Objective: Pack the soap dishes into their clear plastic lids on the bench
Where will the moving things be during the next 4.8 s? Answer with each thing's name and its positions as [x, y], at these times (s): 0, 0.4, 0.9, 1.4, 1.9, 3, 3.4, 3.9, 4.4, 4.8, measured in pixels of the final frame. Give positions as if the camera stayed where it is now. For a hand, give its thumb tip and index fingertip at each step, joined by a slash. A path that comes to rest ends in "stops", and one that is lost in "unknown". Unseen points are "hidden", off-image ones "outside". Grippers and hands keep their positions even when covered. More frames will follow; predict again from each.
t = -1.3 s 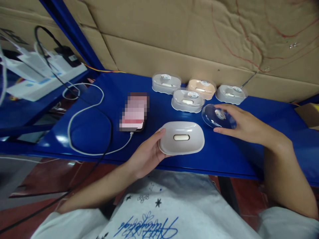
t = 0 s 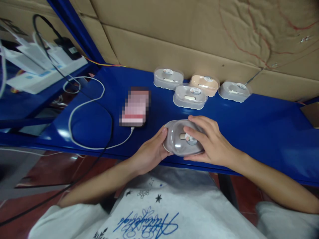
grey slotted soap dish tray: [182, 139] [194, 135] [220, 118] [232, 112] stops
cream soap dish base: [183, 137] [194, 135] [219, 118] [220, 119] [220, 119] hidden hidden hidden hidden hidden
clear plastic lid with sticker: [185, 137] [195, 131] [221, 114] [234, 108] stops
peach slotted soap dish tray: [204, 86] [204, 86] [204, 86] [202, 85] [208, 80] [177, 131] [183, 141] [178, 133] [194, 117] [190, 124]
cream soap dish base: hidden hidden hidden hidden [207, 83] [177, 131] [183, 141] [179, 134] [179, 139] [177, 146]
clear plastic lid with sticker: [205, 82] [205, 82] [205, 82] [204, 82] [212, 75] [188, 117] [190, 110] [196, 106] stops
left hand: [167, 126]/[179, 125] [171, 129]/[182, 126] [177, 137]/[185, 128] [179, 142]/[186, 141] [165, 121]/[180, 122] [159, 118]/[178, 120] [165, 124]/[182, 128] [159, 120]/[176, 120] [174, 139]/[164, 112] [170, 163]/[166, 120]
right hand: [185, 157]/[184, 128] [196, 151]/[189, 120] [221, 125]/[219, 99] [204, 99]/[202, 75] [204, 103]/[216, 62] [188, 138]/[186, 105] [187, 125]/[189, 102] [180, 158]/[174, 122] [205, 130]/[190, 109] [190, 136]/[185, 113]

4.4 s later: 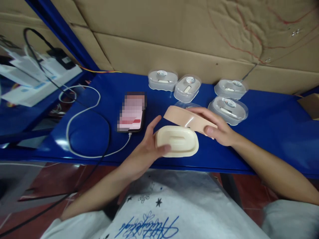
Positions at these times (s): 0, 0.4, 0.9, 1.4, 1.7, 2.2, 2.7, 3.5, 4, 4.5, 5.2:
peach slotted soap dish tray: [189, 119] [187, 125] [179, 128] [179, 128] [179, 128] [182, 129] [173, 128] [172, 132] [179, 143] [176, 139] [175, 137]
cream soap dish base: [177, 141] [176, 148] [172, 164] [171, 161] [171, 144] [129, 117] [165, 144] [172, 132] [179, 142] [176, 139] [176, 137]
clear plastic lid with sticker: [187, 106] [187, 106] [187, 106] [187, 106] [187, 106] [187, 106] [187, 106] [187, 106] [191, 114] [178, 136] [176, 133]
left hand: [171, 142]/[161, 115] [170, 166]/[164, 123] [160, 180]/[170, 146] [164, 183]/[167, 142] [161, 141]/[165, 125] [95, 115]/[105, 98] [148, 122]/[168, 121] [157, 126]/[167, 119] [165, 133]/[175, 133] [158, 126]/[174, 127] [156, 126]/[175, 126]
right hand: [201, 132]/[185, 110] [188, 137]/[182, 114] [182, 148]/[175, 122] [182, 181]/[166, 153] [189, 178]/[177, 132] [185, 140]/[183, 133] [185, 144]/[178, 136] [191, 129]/[181, 115] [188, 126]/[187, 106] [180, 160]/[173, 130] [181, 162]/[173, 125]

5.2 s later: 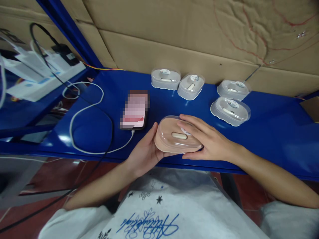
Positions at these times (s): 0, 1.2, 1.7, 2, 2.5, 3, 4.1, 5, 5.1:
grey slotted soap dish tray: [230, 112] [228, 112] [184, 143] [184, 142] [187, 153] [189, 154] [182, 141] [185, 125] [184, 124]
cream soap dish base: hidden hidden [184, 142] [185, 142] [187, 153] [188, 154] [182, 141] [178, 153] [173, 161]
clear plastic lid with sticker: [231, 108] [229, 108] [185, 137] [189, 127] [203, 126] [205, 115] [202, 110] stops
peach slotted soap dish tray: [178, 136] [193, 110] [193, 110] [193, 110] [197, 106] [213, 99] [216, 96] stops
cream soap dish base: [179, 136] [192, 110] [192, 110] [192, 110] hidden hidden hidden hidden hidden
clear plastic lid with sticker: [180, 132] [194, 106] [194, 106] [194, 106] [199, 102] [215, 96] [218, 93] stops
left hand: [159, 124]/[178, 125] [170, 136]/[181, 128] [166, 130]/[187, 135] [166, 131]/[182, 131] [167, 134]/[179, 138] [167, 135]/[180, 142] [179, 164]/[169, 118] [168, 170]/[164, 125] [161, 177]/[169, 144]
right hand: [183, 160]/[177, 123] [222, 119]/[225, 94] [187, 170]/[175, 125] [194, 137]/[182, 115] [211, 123]/[188, 114] [202, 114]/[196, 102] [187, 163]/[176, 134] [187, 139]/[184, 116] [182, 138]/[182, 115]

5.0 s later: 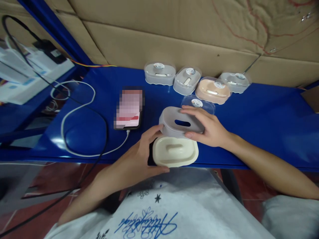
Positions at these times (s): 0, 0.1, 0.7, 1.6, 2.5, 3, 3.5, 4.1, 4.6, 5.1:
grey slotted soap dish tray: [181, 122] [180, 122] [180, 114] [184, 107] [167, 129] [172, 134] [174, 140] [173, 138] stops
cream soap dish base: [175, 151] [171, 160] [174, 138] [151, 123] [167, 129] [171, 134] [173, 140] [173, 139] stops
clear plastic lid with sticker: [198, 105] [198, 105] [198, 105] [198, 105] [198, 105] [196, 108] [177, 132] [175, 134] [174, 133] [173, 133]
left hand: [166, 169]/[159, 124] [159, 177]/[165, 143] [165, 163]/[156, 127] [123, 118]/[142, 107] [144, 123]/[162, 116] [155, 126]/[168, 123] [155, 125]/[172, 127] [154, 123]/[171, 124] [153, 123]/[172, 121] [152, 123]/[171, 122]
right hand: [184, 137]/[180, 112] [179, 136]/[178, 112] [190, 170]/[175, 130] [190, 119]/[184, 114] [186, 152]/[172, 132] [191, 120]/[192, 103] [182, 155]/[175, 125] [180, 159]/[170, 128] [180, 161]/[173, 125] [181, 160]/[170, 128]

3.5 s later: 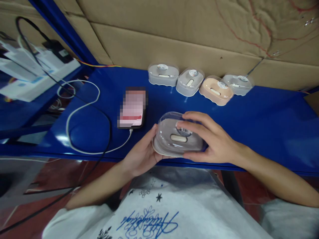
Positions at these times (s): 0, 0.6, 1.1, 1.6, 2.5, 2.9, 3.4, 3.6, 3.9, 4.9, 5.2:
grey slotted soap dish tray: [177, 139] [177, 137] [176, 138] [175, 137] [196, 110] [206, 104] [210, 104] [210, 104] [210, 104] [196, 108] [213, 96]
cream soap dish base: [178, 139] [177, 138] [177, 137] [175, 137] [197, 111] [207, 105] [210, 105] [210, 105] [210, 105] [195, 108] [211, 97]
clear plastic lid with sticker: [180, 131] [178, 134] [178, 133] [176, 133] [197, 107] [207, 100] [211, 100] [211, 100] [211, 100] [197, 104] [214, 92]
peach slotted soap dish tray: [216, 91] [216, 91] [216, 91] [216, 91] [216, 91] [216, 91] [216, 91] [216, 91] [216, 91] [216, 91] [228, 85]
clear plastic lid with sticker: [217, 87] [217, 87] [217, 87] [217, 87] [217, 87] [217, 87] [217, 87] [217, 87] [217, 87] [217, 87] [230, 82]
grey slotted soap dish tray: [238, 85] [238, 85] [238, 85] [238, 85] [238, 85] [238, 85] [238, 87] [246, 97] [245, 114] [181, 147] [181, 146]
clear plastic lid with sticker: [239, 82] [239, 82] [239, 82] [239, 82] [239, 82] [239, 82] [240, 84] [247, 93] [247, 110] [182, 144] [182, 143]
left hand: [158, 125]/[175, 127] [157, 123]/[174, 125] [156, 122]/[174, 122] [155, 122]/[174, 122] [164, 130]/[173, 119] [168, 136]/[180, 127] [170, 142]/[182, 139] [170, 143]/[181, 141] [172, 146]/[183, 146] [175, 165]/[179, 135] [175, 164]/[179, 133]
right hand: [184, 155]/[179, 125] [182, 159]/[173, 128] [182, 161]/[177, 125] [182, 160]/[174, 127] [194, 123]/[192, 105] [203, 116]/[203, 97] [237, 95]/[243, 80] [234, 98]/[250, 87] [236, 121]/[247, 109] [192, 140]/[186, 121] [199, 117]/[203, 108]

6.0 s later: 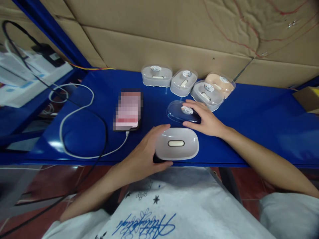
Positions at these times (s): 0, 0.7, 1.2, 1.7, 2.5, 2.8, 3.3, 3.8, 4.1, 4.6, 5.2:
grey slotted soap dish tray: [176, 143] [175, 142] [181, 123] [177, 124] [181, 124] [179, 122] [171, 130] [167, 128] [167, 128] [174, 139] [173, 136]
cream soap dish base: [176, 143] [174, 141] [171, 150] [172, 159] [133, 126] [131, 124] [170, 132] [166, 128] [167, 127] [176, 139] [174, 135]
clear plastic lid with sticker: [183, 112] [182, 103] [182, 103] [182, 103] [182, 103] [182, 103] [182, 103] [182, 103] [182, 103] [180, 105] [178, 113]
left hand: [172, 162]/[169, 125] [173, 162]/[164, 124] [166, 166]/[164, 131] [162, 178]/[171, 145] [121, 125]/[118, 107] [102, 118]/[110, 103] [147, 123]/[164, 122] [144, 122]/[158, 117] [145, 122]/[159, 118] [155, 130]/[167, 129] [154, 127]/[167, 126]
right hand: [184, 125]/[182, 105] [181, 160]/[173, 143] [181, 137]/[179, 121] [184, 154]/[173, 133] [181, 142]/[174, 119] [181, 135]/[178, 127] [180, 148]/[175, 138] [179, 145]/[167, 134] [181, 141]/[167, 135] [185, 122]/[182, 107] [185, 131]/[183, 108]

